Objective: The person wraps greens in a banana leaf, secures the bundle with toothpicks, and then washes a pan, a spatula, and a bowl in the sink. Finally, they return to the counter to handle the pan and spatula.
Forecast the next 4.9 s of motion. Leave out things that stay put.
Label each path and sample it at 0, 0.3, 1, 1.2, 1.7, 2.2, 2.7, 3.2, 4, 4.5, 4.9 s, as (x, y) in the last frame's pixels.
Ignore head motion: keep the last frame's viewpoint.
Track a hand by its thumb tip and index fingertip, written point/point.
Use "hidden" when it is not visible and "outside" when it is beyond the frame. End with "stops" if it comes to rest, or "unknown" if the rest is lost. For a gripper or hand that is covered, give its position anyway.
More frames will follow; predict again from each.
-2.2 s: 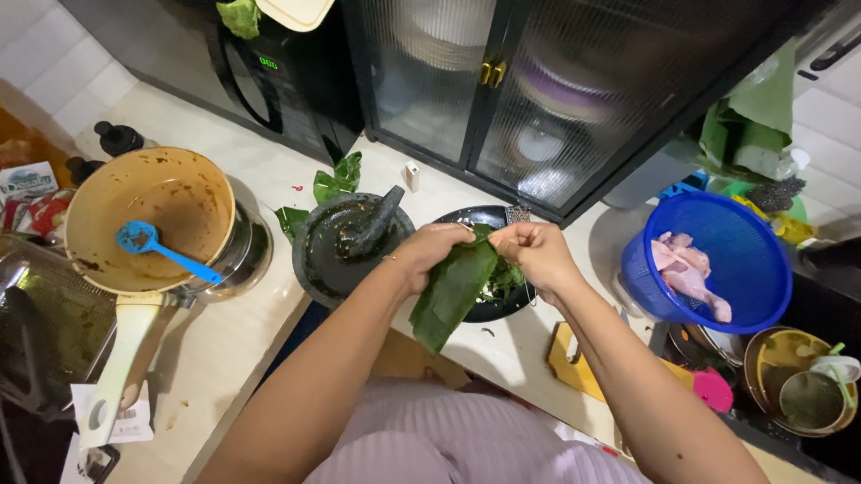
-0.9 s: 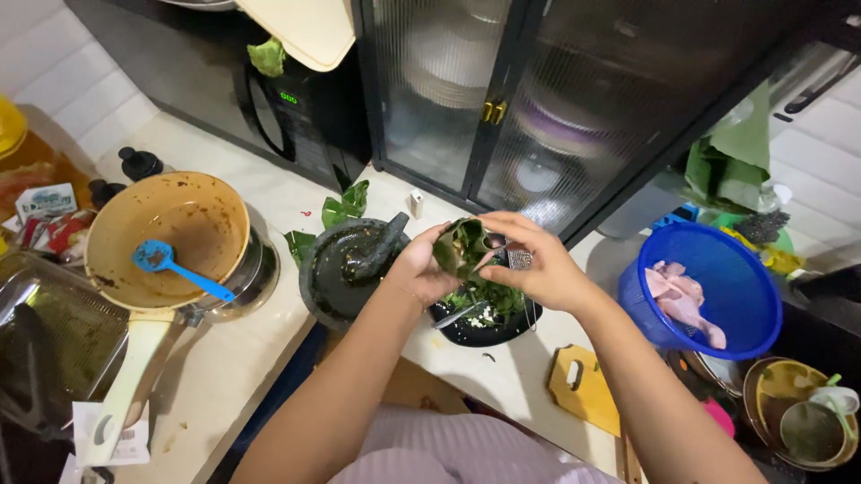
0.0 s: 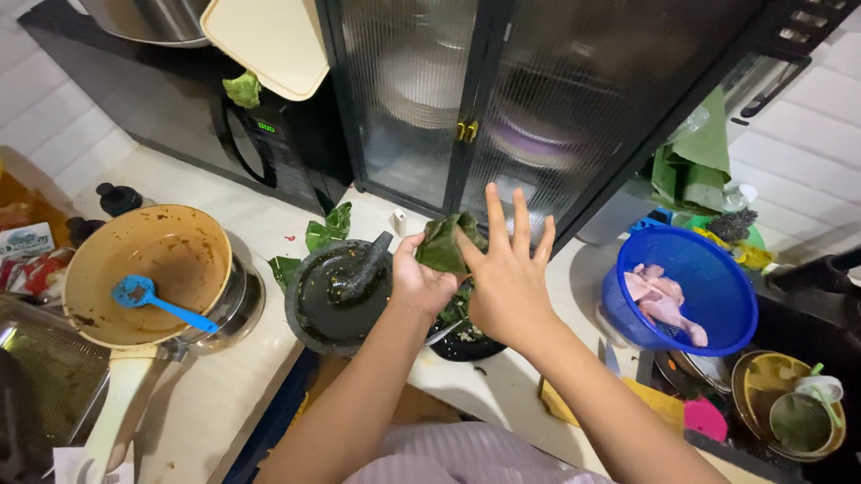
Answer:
banana leaf bundle: (448, 245) (453, 244) (447, 237) (445, 244) (425, 244) (429, 258) (483, 250) (479, 271) (461, 269) (439, 293) (439, 291)
left hand: (422, 235)/(447, 224) (422, 218)/(450, 217) (419, 215)/(441, 214) (418, 226)/(438, 224) (391, 232)/(420, 229) (421, 249)/(418, 234) (427, 312)/(428, 298) (482, 267)/(495, 261) (462, 256)/(471, 258) (452, 267)/(462, 276) (458, 270)/(469, 275)
right hand: (485, 288)/(456, 233) (481, 287)/(454, 249) (478, 296)/(451, 244) (478, 296)/(449, 250) (476, 265)/(479, 245) (453, 255)/(445, 261) (501, 246)/(499, 241) (483, 243)/(473, 243) (477, 254)/(490, 255) (484, 277)/(474, 259) (489, 286)/(482, 271)

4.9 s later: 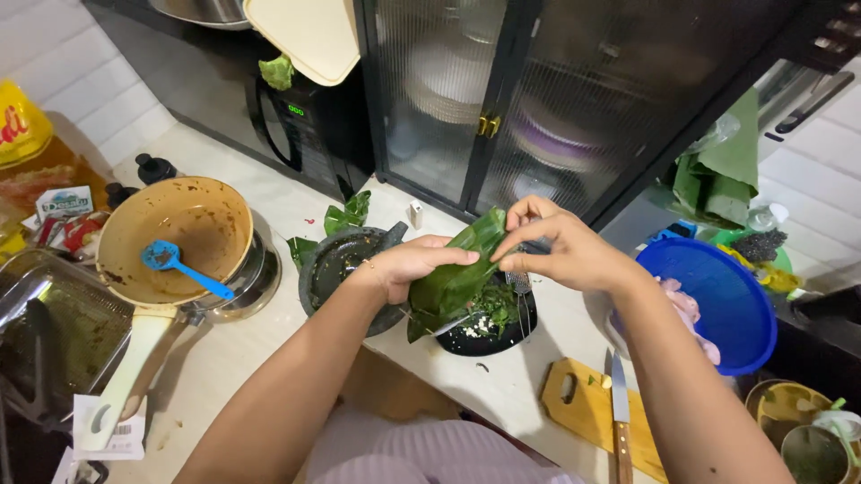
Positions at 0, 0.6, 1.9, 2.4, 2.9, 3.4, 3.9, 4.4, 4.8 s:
banana leaf bundle: (455, 276) (469, 287) (462, 304) (455, 298) (444, 287) (366, 263) (359, 242) (374, 236) (388, 219)
left hand: (475, 256)/(486, 263) (491, 261)/(503, 272) (480, 282)/(491, 289) (473, 262)/(488, 271) (454, 256)/(464, 260) (355, 235)/(365, 240) (345, 212)/(356, 220) (366, 208)/(376, 214) (392, 193)/(394, 204)
right hand: (504, 273)/(499, 257) (504, 275)/(483, 223) (500, 277)/(480, 268) (501, 278)/(476, 260) (484, 264)/(458, 236) (434, 227)/(438, 222) (426, 211)/(435, 201) (446, 210)/(437, 218) (416, 211)/(404, 214)

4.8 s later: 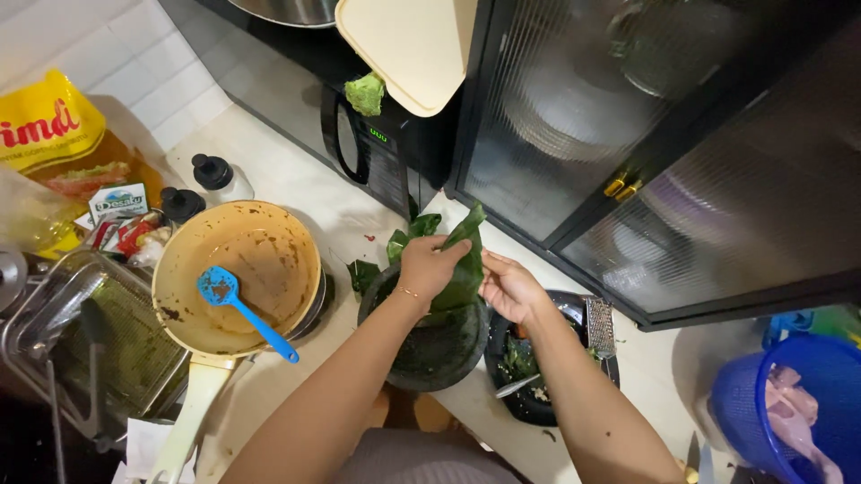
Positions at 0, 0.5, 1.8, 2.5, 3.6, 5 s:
banana leaf bundle: (457, 269) (431, 267) (420, 290) (422, 292) (513, 321) (542, 326)
small clear toothpick container: (478, 249) (459, 253) (472, 230) (459, 234) (463, 240) (463, 240)
left hand: (467, 241)/(465, 251) (431, 240)/(433, 246) (408, 256)/(418, 260) (416, 260)/(422, 263) (513, 290)/(517, 289) (547, 306)/(546, 297)
right hand: (483, 251)/(469, 253) (481, 262)/(469, 253) (464, 234)/(476, 221) (472, 229)/(476, 216) (553, 317)/(551, 311) (572, 328)/(574, 333)

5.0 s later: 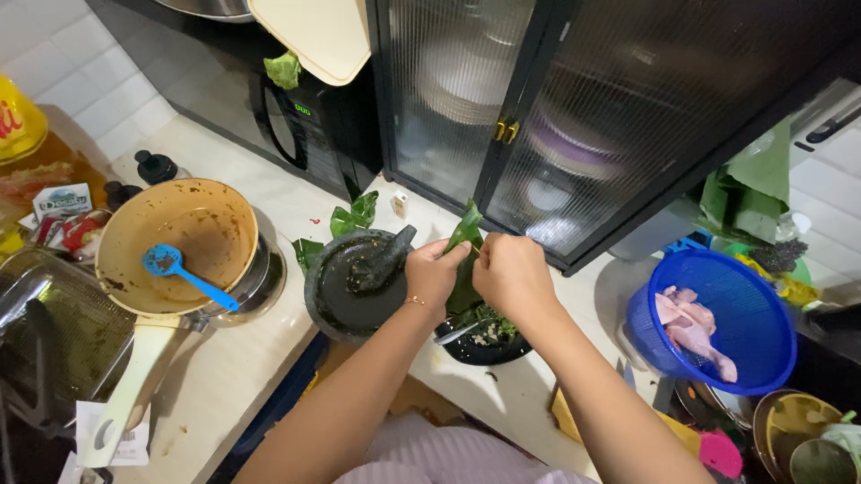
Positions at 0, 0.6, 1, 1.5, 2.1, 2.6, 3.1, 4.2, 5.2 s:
banana leaf bundle: (464, 262) (458, 266) (456, 270) (455, 282) (452, 281) (449, 283) (450, 287) (501, 296) (515, 308)
wooden toothpick: hidden hidden hidden (474, 257) (472, 256) (469, 260) (469, 263) (527, 271) (540, 285)
left hand: (467, 244)/(469, 240) (462, 245)/(464, 240) (459, 249)/(461, 245) (458, 253)/(463, 254) (451, 252)/(454, 256) (443, 252)/(448, 259) (445, 257)/(451, 259) (502, 261)/(514, 271) (524, 272)/(529, 281)
right hand: (486, 257)/(489, 262) (477, 253)/(481, 258) (479, 257)/(478, 257) (480, 257)/(475, 261) (481, 260)/(472, 263) (478, 266)/(468, 262) (474, 262)/(470, 265) (539, 279)/(539, 279) (555, 297)/(549, 294)

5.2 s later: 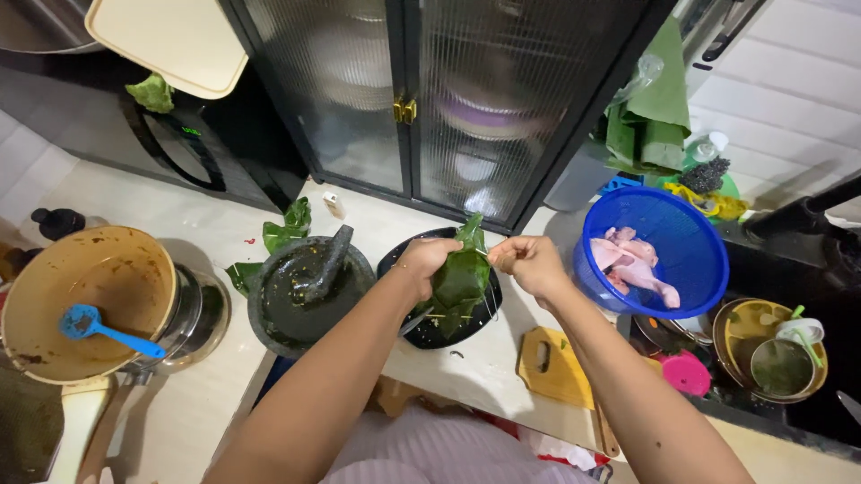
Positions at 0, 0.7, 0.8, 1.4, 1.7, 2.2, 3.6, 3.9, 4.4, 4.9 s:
banana leaf bundle: (460, 280) (470, 284) (473, 288) (469, 308) (494, 326) (520, 363) (519, 368) (453, 367) (403, 278) (410, 281)
left hand: (460, 243)/(467, 251) (473, 249)/(476, 255) (476, 254)/(477, 259) (457, 265)/(466, 268) (468, 281)/(483, 285) (514, 330)/(522, 322) (503, 345)/(504, 337) (413, 354)/(415, 344) (348, 355)/(357, 348) (357, 341)/(364, 330)
right hand: (497, 260)/(491, 258) (502, 262)/(503, 261) (502, 266)/(505, 265) (484, 287)/(472, 290) (492, 337)/(493, 313) (537, 351)/(541, 325) (515, 358)/(511, 358) (451, 349)/(448, 349) (404, 276)/(413, 281) (414, 268)/(429, 281)

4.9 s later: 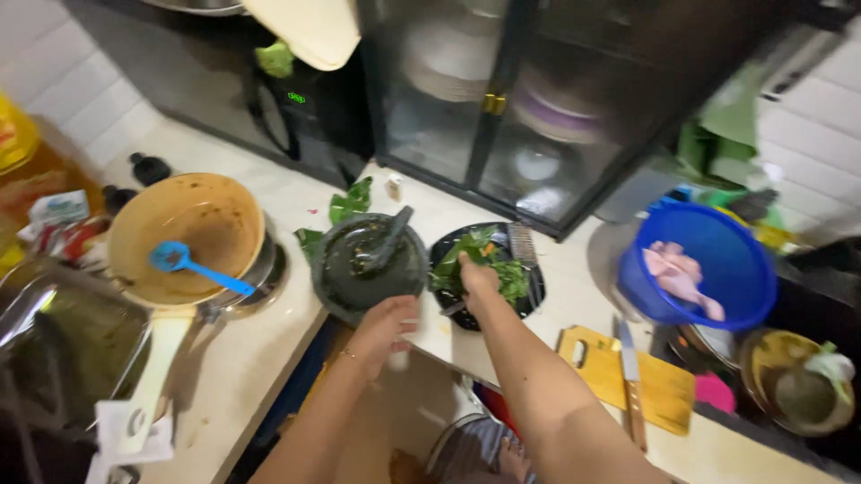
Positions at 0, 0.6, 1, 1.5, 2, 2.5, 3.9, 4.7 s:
left hand: (409, 311)/(414, 304) (436, 269)/(437, 270) (444, 271)/(456, 282) (530, 301)/(524, 298) (734, 289)/(745, 296) outside (816, 323)/(814, 336) (761, 331)/(778, 342)
right hand: (462, 254)/(472, 269) (468, 259)/(477, 273) (467, 262)/(495, 258) (561, 327)/(547, 303) (725, 336)/(716, 332) (805, 304)/(801, 276) (776, 329)/(752, 321) (753, 328)/(753, 331)

